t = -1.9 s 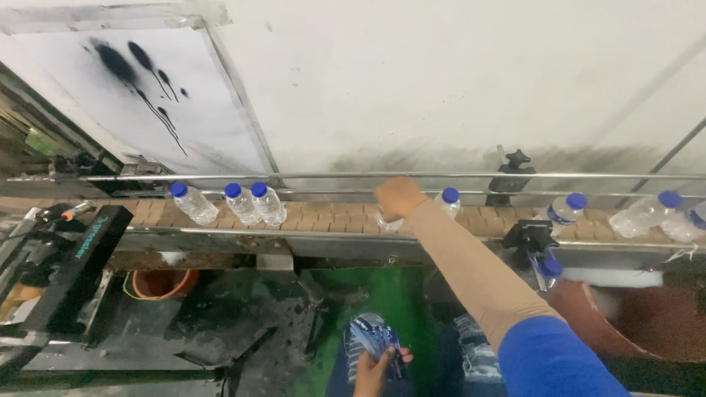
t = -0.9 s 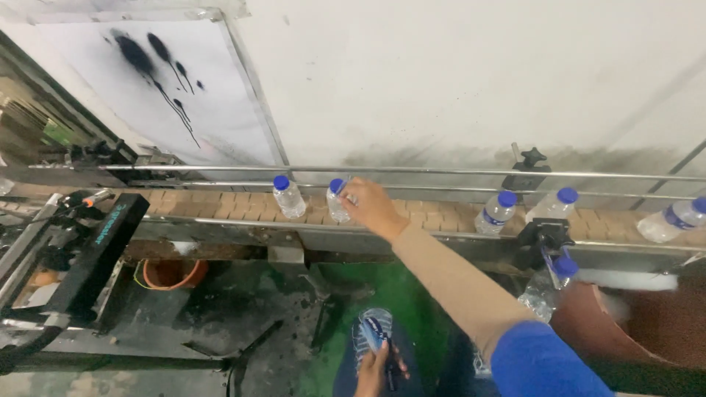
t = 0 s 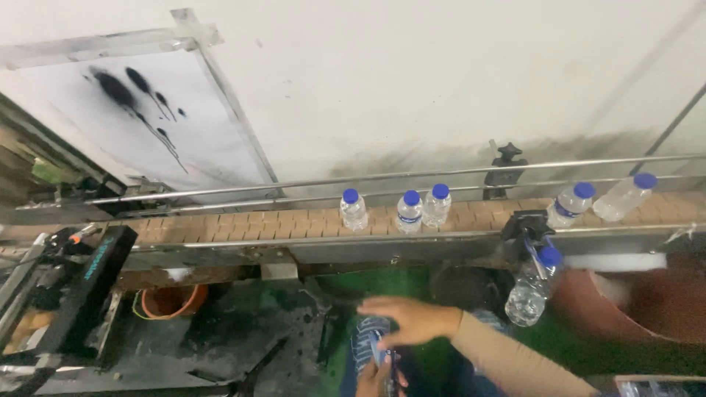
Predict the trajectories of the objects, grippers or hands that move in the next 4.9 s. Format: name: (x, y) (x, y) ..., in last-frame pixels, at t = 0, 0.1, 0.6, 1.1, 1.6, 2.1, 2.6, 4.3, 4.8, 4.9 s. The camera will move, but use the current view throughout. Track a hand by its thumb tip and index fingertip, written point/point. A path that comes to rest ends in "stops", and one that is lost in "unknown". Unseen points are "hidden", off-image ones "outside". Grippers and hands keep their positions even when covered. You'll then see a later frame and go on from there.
bundle of blue label sleeves: (381, 351) (394, 361) (436, 380) (432, 370) (418, 348) (411, 349) (413, 350) hidden hidden hidden
left hand: (388, 353)/(399, 359) (394, 353)/(407, 379) (441, 369)/(456, 396) (440, 372)/(439, 383) (426, 351)/(430, 352) (420, 341)/(428, 352) (419, 347)/(428, 344) unknown
right hand: (376, 346)/(355, 309) (399, 375)/(372, 335) (434, 374)/(425, 353) (440, 367)/(433, 343) (437, 341)/(430, 333) (426, 348)/(427, 350) (453, 320)/(442, 322) unknown

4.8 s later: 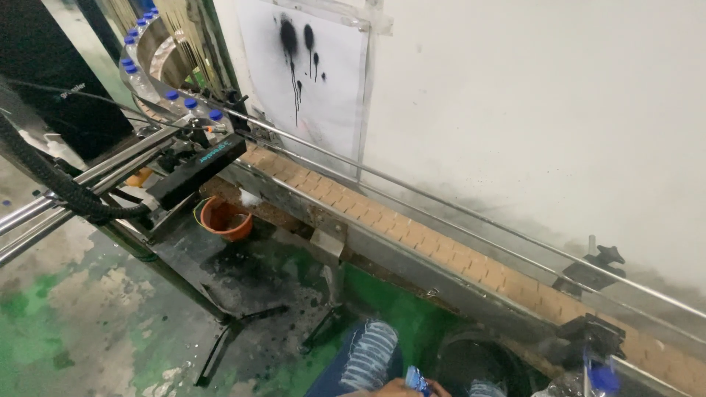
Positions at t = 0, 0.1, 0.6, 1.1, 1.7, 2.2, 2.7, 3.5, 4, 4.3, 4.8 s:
blue label sleeve: hidden hidden hidden hidden hidden hidden hidden (451, 368) (524, 223) (522, 222) (555, 261)

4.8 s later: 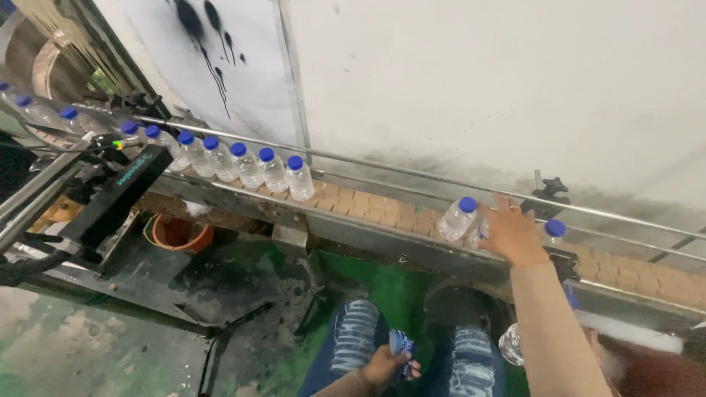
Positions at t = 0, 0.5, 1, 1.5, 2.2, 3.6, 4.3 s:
bundle of blue label sleeves: (400, 350) (395, 345) (391, 343) (400, 345) (388, 338) (386, 335) (395, 341)
blue label sleeve: (483, 232) (568, 246) (568, 246) (568, 246) (568, 246) hidden hidden
blue label sleeve: hidden hidden (415, 216) (423, 206) (497, 233) stops
left hand: (410, 351)/(414, 354) (406, 339)/(409, 345) (396, 345)/(406, 342) (408, 345)/(413, 345) (395, 328)/(400, 334) (401, 334)/(402, 331) (400, 339)/(407, 340)
right hand: (477, 245)/(478, 205) (405, 350)/(407, 349) (404, 222)/(407, 217) (430, 208)/(406, 190) (399, 340)/(403, 341) (399, 336)/(409, 314) (508, 221)/(515, 210)

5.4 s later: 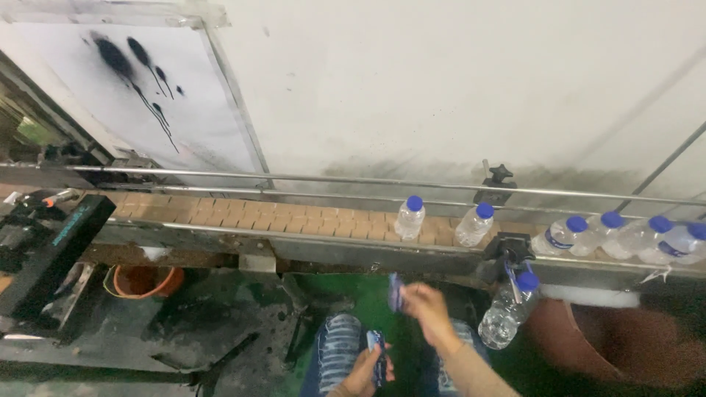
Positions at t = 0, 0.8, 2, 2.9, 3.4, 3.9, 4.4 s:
blue label sleeve: (395, 292) (477, 224) (604, 231) hidden hidden hidden hidden
left hand: (379, 343)/(390, 346) (382, 350)/(390, 348) (389, 342)/(394, 347) (391, 349)/(396, 361) stops
right hand: (402, 292)/(401, 295) (475, 239)/(475, 191) (418, 330)/(412, 329) (389, 349)/(388, 356) stops

